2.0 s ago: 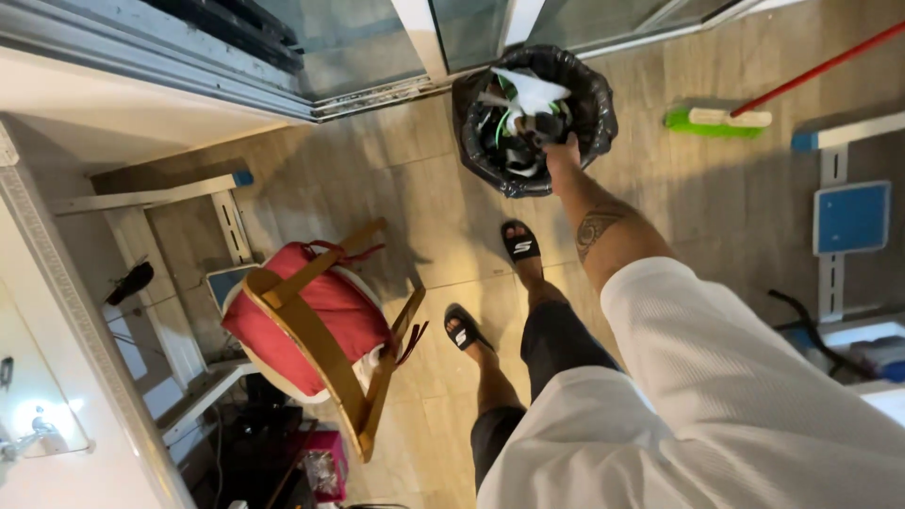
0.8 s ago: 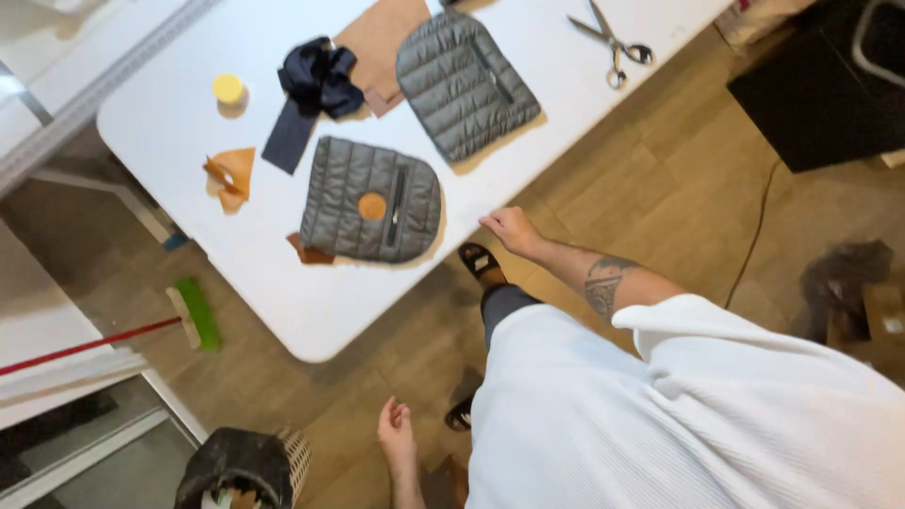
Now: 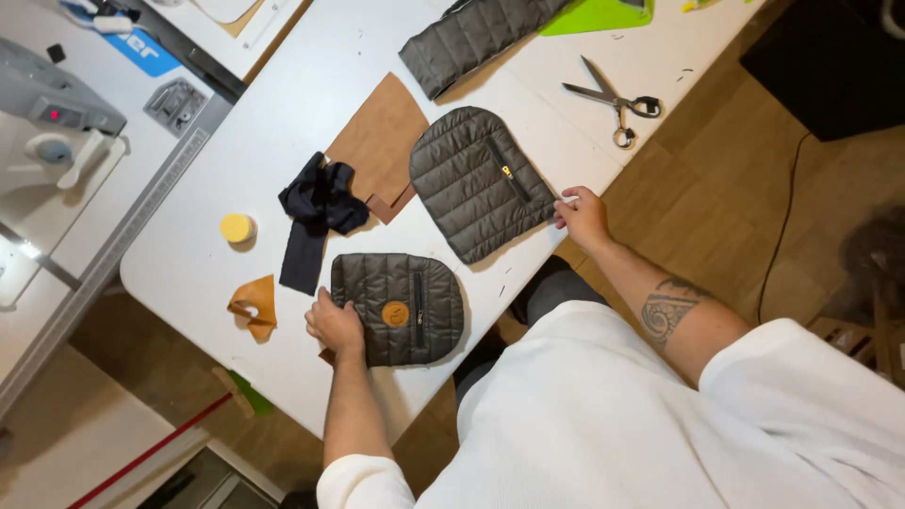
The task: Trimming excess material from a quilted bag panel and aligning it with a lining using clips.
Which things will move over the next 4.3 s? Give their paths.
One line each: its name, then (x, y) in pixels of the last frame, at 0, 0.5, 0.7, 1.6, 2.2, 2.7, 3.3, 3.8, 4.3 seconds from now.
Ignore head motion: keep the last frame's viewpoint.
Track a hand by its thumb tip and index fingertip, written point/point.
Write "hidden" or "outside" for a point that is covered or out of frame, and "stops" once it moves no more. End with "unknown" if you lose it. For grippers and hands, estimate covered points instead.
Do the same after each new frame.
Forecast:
quilted panel with round leather patch: (397, 307) (357, 402) stops
quilted zippered gusset loop: (481, 31) (481, 31) (491, 38) (431, 198) (403, 266) (388, 247) (403, 237) (437, 237) (498, 206)
left hand: (347, 306)/(321, 292) (393, 319)/(360, 312) (449, 286)/(422, 272) (454, 195)/(437, 193) (387, 359)/(340, 336) (397, 301)/(330, 306) (436, 277)/(357, 299) (444, 303)/(345, 327) (456, 313)/(428, 317)
right hand: (554, 203)/(559, 196) (592, 0)/(596, 6) outside (490, 203)/(471, 127) (440, 232)/(432, 229) (468, 257)/(455, 244) (465, 270)/(458, 245) (481, 249)/(474, 244) (507, 200)/(503, 194)

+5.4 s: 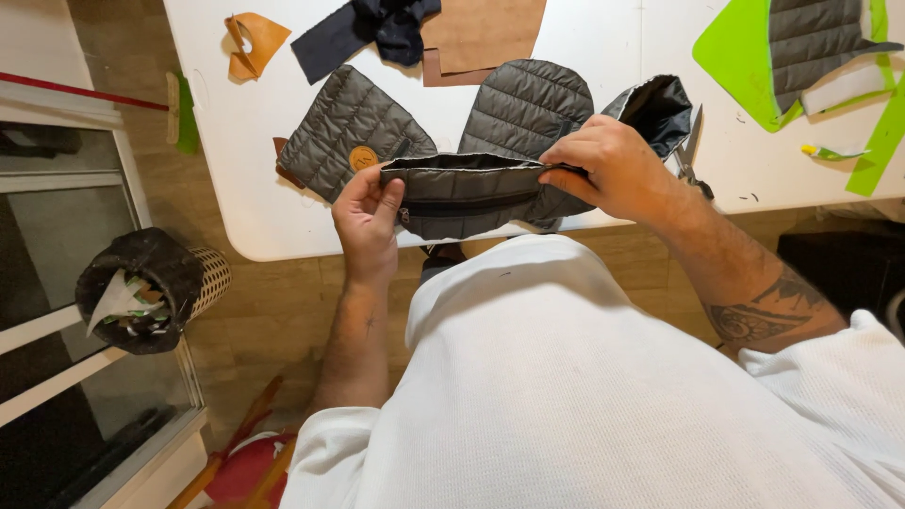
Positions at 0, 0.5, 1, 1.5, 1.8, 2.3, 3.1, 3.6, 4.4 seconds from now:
quilted zippered gusset loop: (502, 187) (495, 198) (495, 210) (494, 211) (485, 217) (485, 224) (487, 209) (513, 203) (507, 205)
metal tailor's scissors: (686, 170) (686, 170) (686, 170) (686, 170) (686, 170) (686, 170) (686, 170) (686, 170) (663, 153)
left hand: (399, 177)/(399, 166) (390, 181)/(386, 170) (381, 187)/(382, 185) (387, 192)/(386, 191) (381, 187)/(380, 182) (377, 182)/(377, 176) (388, 183)/(387, 180) (437, 211)/(426, 211) (470, 184)/(470, 191)
right hand: (542, 174)/(546, 167) (537, 185)/(541, 178) (536, 201)/(539, 192) (541, 204)/(542, 200) (533, 214)/(539, 203) (537, 221)/(539, 209) (537, 204)/(539, 199) (633, 187)/(664, 165) (644, 190)/(651, 172)

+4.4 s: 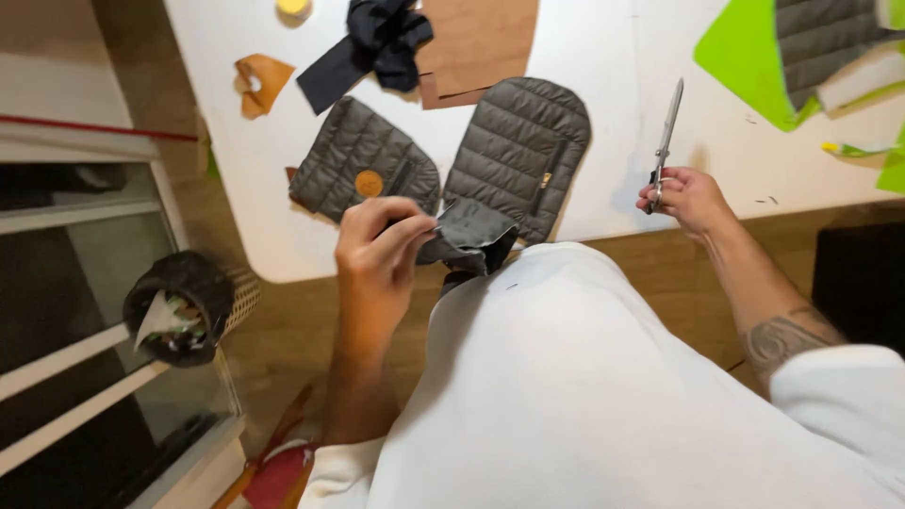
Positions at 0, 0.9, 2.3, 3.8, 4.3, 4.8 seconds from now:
quilted zippered gusset loop: (467, 238) (401, 219) (425, 238) (412, 261) (620, 78) (574, 91)
metal tailor's scissors: (662, 156) (477, 243) (496, 239) (668, 155) stops
left hand: (428, 220)/(430, 225) (444, 255)/(440, 261) (435, 240)/(439, 259) (406, 249)/(408, 230) (415, 234)/(395, 206) (354, 233)/(357, 227)
right hand: (645, 194)/(653, 174) (479, 249)/(479, 217) (509, 228)/(518, 216) (473, 257)/(479, 249) outside (561, 167)/(566, 138)

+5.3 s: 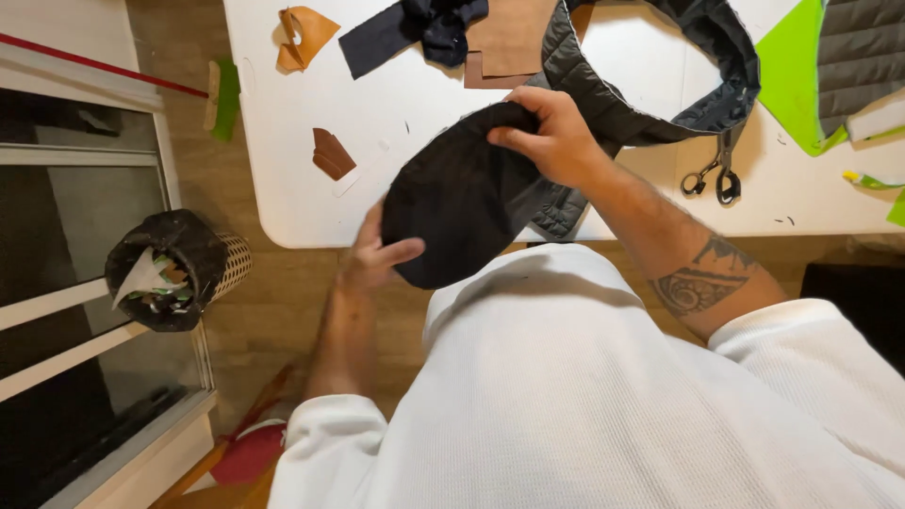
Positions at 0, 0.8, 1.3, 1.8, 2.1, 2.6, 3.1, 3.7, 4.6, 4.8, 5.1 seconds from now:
quilted panel with round leather patch: (460, 195) (501, 204) (491, 194) (482, 166) (489, 170) (490, 181) (508, 175) (505, 185) (504, 196) (506, 199) (510, 201)
left hand: (421, 244)/(415, 175) (498, 187)/(452, 129) (506, 172)/(469, 139) (462, 132)/(416, 113) (464, 137)/(429, 117) (427, 146)/(425, 146) (448, 162)/(434, 169) (444, 169)/(416, 112) (494, 159)/(456, 119) (497, 157)/(463, 128) (515, 167)/(482, 138)
right hand: (486, 138)/(491, 124) (499, 171)/(508, 149) (523, 161)/(523, 173) (515, 155)/(531, 156) (516, 165)/(536, 138) (514, 168)/(524, 163) (543, 160)/(554, 155) (532, 176)/(544, 171) (522, 173)/(529, 179) (523, 181)/(530, 183) (507, 170)/(513, 161)

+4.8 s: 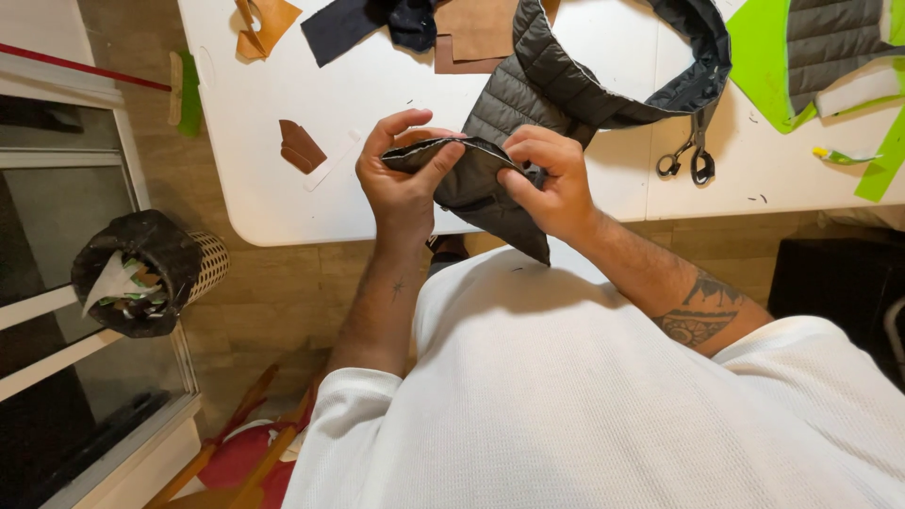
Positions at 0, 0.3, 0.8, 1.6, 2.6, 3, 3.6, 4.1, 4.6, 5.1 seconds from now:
quilted panel with round leather patch: (478, 187) (480, 188) (475, 187) (480, 193) (464, 171) (471, 199) (487, 206) (459, 227) (456, 236) (444, 188)
metal tailor's scissors: (694, 141) (694, 141) (694, 141) (694, 141) (701, 131) (697, 144) (776, 114) (548, 189) (547, 200) (754, 133)
left hand: (464, 143)/(428, 113) (483, 153)/(447, 123) (422, 154)/(427, 136) (416, 148)/(419, 130) (430, 125)/(418, 121) (470, 130)/(467, 126) (503, 141)/(502, 141) (521, 191)/(523, 197) (501, 198)/(502, 203) (439, 140)/(442, 137)
right hand: (492, 168)/(500, 169) (474, 156)/(481, 147) (492, 152)/(501, 149) (500, 154)/(504, 153) (663, 154)/(699, 142) (674, 177)/(703, 165) (707, 173)/(749, 139) (549, 215)/(555, 165) (552, 206)/(557, 191) (714, 156)/(737, 158)

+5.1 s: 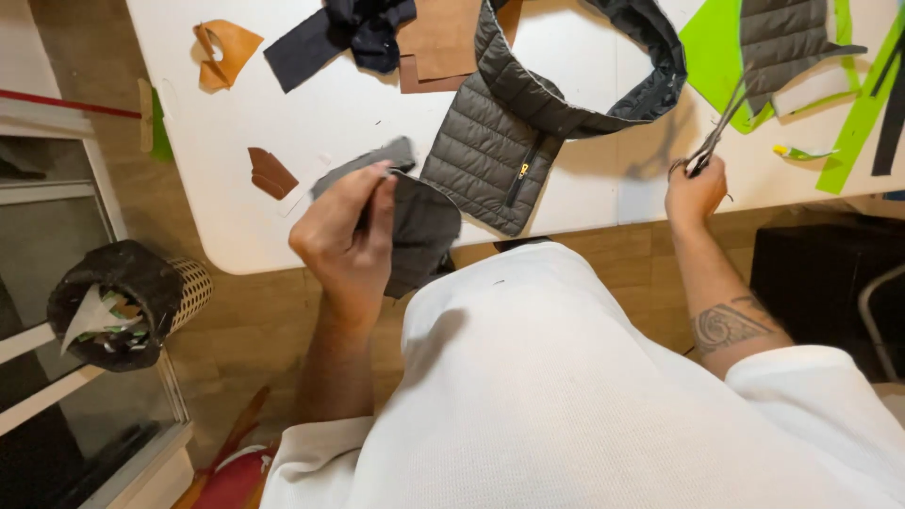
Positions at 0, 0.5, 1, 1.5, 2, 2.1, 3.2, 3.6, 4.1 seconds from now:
quilted panel with round leather patch: (400, 219) (394, 172) (404, 182) (388, 182) stops
quilted zippered gusset loop: (580, 71) (580, 71) (580, 71) (580, 71) (589, 54) (577, 33) (285, 285) (330, 282) (267, 302)
metal tailor's scissors: (713, 137) (679, 169) (679, 163) (658, 170) stops
left hand: (390, 175)/(393, 172) (431, 206)/(405, 172) (420, 215)/(401, 193) (396, 209)/(362, 187) (421, 241)/(402, 208) (423, 229)/(403, 198) (372, 282)/(382, 268) (298, 265)/(346, 263) (332, 266)/(331, 269)
right hand: (679, 159)/(700, 160) (654, 195)/(686, 185) (656, 185)/(684, 178) (637, 176)/(650, 161) (673, 78)/(691, 92) (677, 41)/(687, 67) (429, 264)/(438, 271) (377, 230)/(379, 239) (359, 288)/(350, 254)

